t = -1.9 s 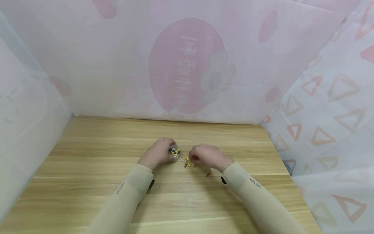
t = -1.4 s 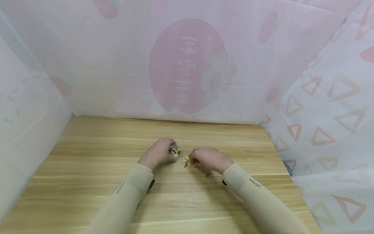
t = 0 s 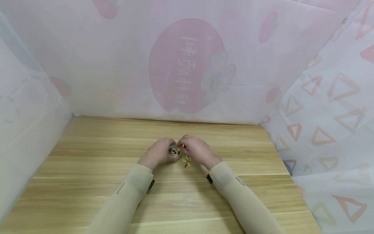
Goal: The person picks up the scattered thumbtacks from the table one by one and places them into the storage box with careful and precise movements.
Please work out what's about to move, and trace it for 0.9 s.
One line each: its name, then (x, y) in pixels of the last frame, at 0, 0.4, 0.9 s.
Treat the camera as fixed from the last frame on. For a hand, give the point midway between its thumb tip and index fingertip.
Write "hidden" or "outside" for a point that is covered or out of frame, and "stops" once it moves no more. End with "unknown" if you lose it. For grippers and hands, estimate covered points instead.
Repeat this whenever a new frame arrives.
right hand: (173, 148) (173, 149) (182, 151)

